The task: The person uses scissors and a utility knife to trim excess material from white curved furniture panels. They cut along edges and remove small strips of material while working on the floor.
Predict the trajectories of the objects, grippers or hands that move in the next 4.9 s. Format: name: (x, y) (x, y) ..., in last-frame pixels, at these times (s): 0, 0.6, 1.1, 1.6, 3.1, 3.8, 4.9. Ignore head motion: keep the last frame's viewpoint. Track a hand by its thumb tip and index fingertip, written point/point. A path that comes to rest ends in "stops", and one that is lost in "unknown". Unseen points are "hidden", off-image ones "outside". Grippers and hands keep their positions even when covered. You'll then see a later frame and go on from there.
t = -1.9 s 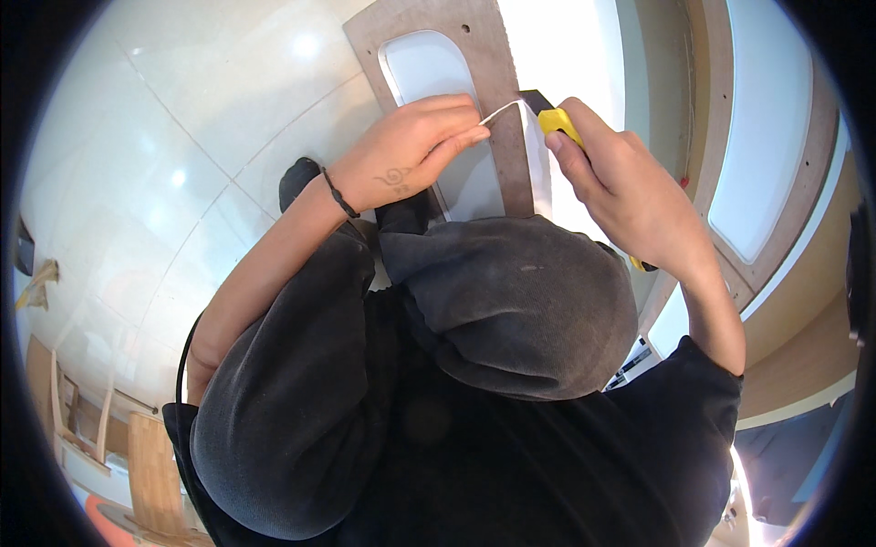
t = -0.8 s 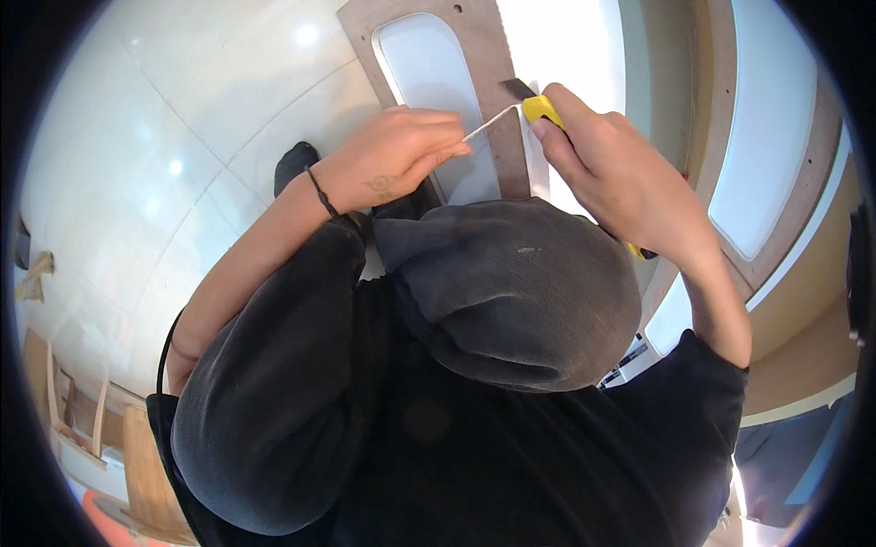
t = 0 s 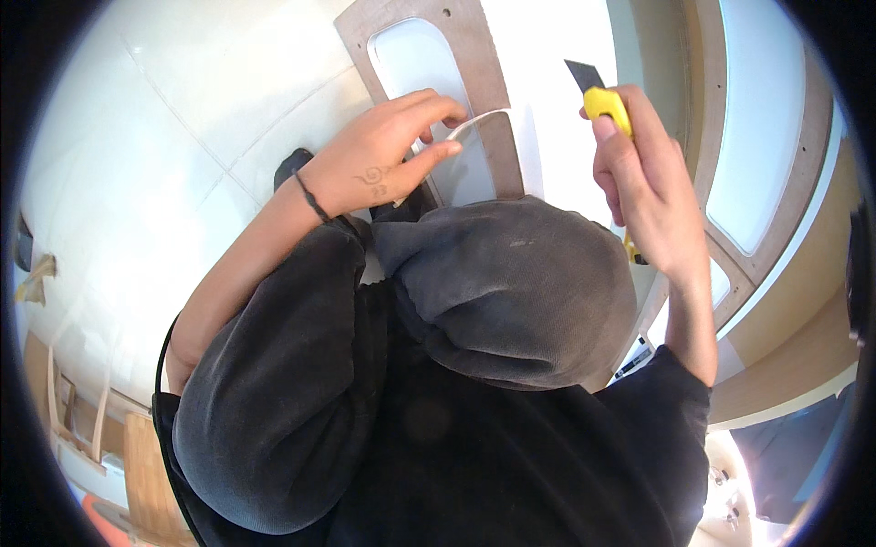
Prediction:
yellow utility knife: (605, 107) (546, 130) (555, 134) (567, 141) (562, 137) (571, 158) (561, 159)
thin white trim strip: (463, 127) (498, 115) (502, 122) (510, 125) (513, 148) (515, 152) (513, 169)
left hand: (462, 146)/(449, 138) (502, 125)/(477, 124) (502, 129)/(488, 155) (517, 132)/(497, 159) (510, 163)/(498, 155) (503, 168)/(491, 160) (497, 195)/(488, 186)
right hand: (589, 126)/(585, 120) (546, 148)/(557, 141) (561, 153)/(570, 146) (572, 158)/(576, 148) (561, 158)/(573, 151) (567, 175)/(581, 170) (560, 180)/(574, 176)

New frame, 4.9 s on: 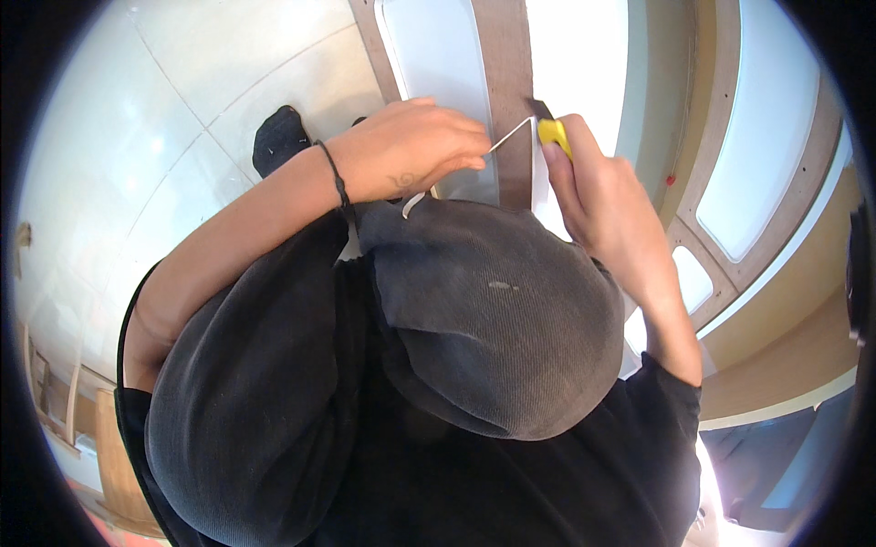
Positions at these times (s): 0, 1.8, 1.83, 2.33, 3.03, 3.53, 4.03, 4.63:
thin white trim strip: (498, 142) (520, 131) (522, 131) (520, 126) (519, 127) stops
left hand: (478, 168)/(469, 159) (514, 146)/(493, 138) (516, 147)/(493, 138) (512, 139)/(492, 134) (512, 141)/(488, 135) (508, 141)/(487, 140) stops
right hand: (549, 154)/(563, 153) (557, 153)/(560, 140) (557, 154)/(560, 141) (553, 154)/(562, 126) (551, 152)/(563, 133) (548, 142)/(561, 133) (555, 145)/(567, 142) (552, 156)/(567, 153)

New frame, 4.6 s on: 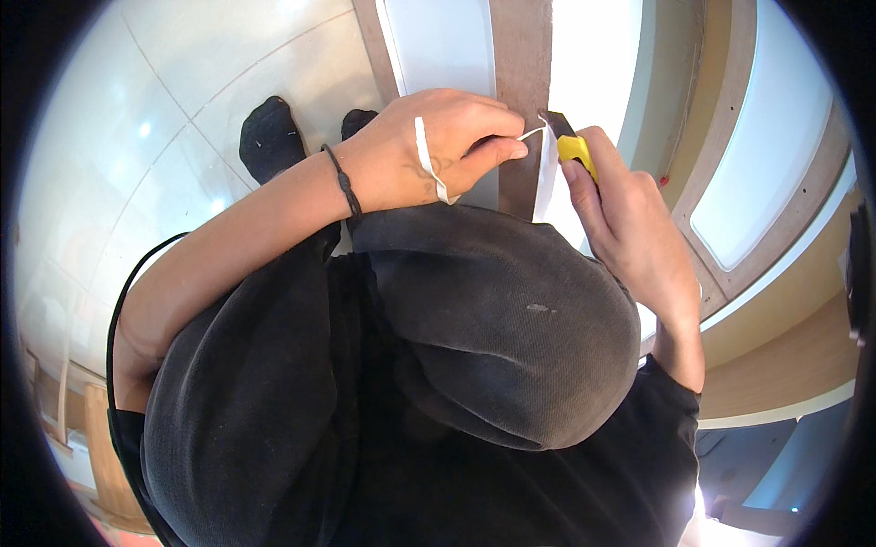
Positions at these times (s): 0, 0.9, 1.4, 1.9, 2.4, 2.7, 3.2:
yellow utility knife: (572, 149) (564, 151) (563, 165) (552, 154) (561, 172) (560, 179) (550, 177)
thin white trim strip: (524, 135) (516, 132) (507, 142) (506, 158) (508, 160) (505, 170) (505, 182)
left hand: (515, 151)/(492, 149) (513, 143)/(493, 148) (500, 156)/(481, 149) (494, 170)/(480, 162) (492, 178)/(478, 166) (485, 188)/(477, 173) (473, 199)/(471, 186)
right hand: (566, 171)/(580, 167) (560, 174)/(572, 166) (559, 184)/(573, 179) (550, 174)/(565, 169) (556, 192)/(569, 184) (556, 198)/(571, 191) (550, 199)/(558, 179)

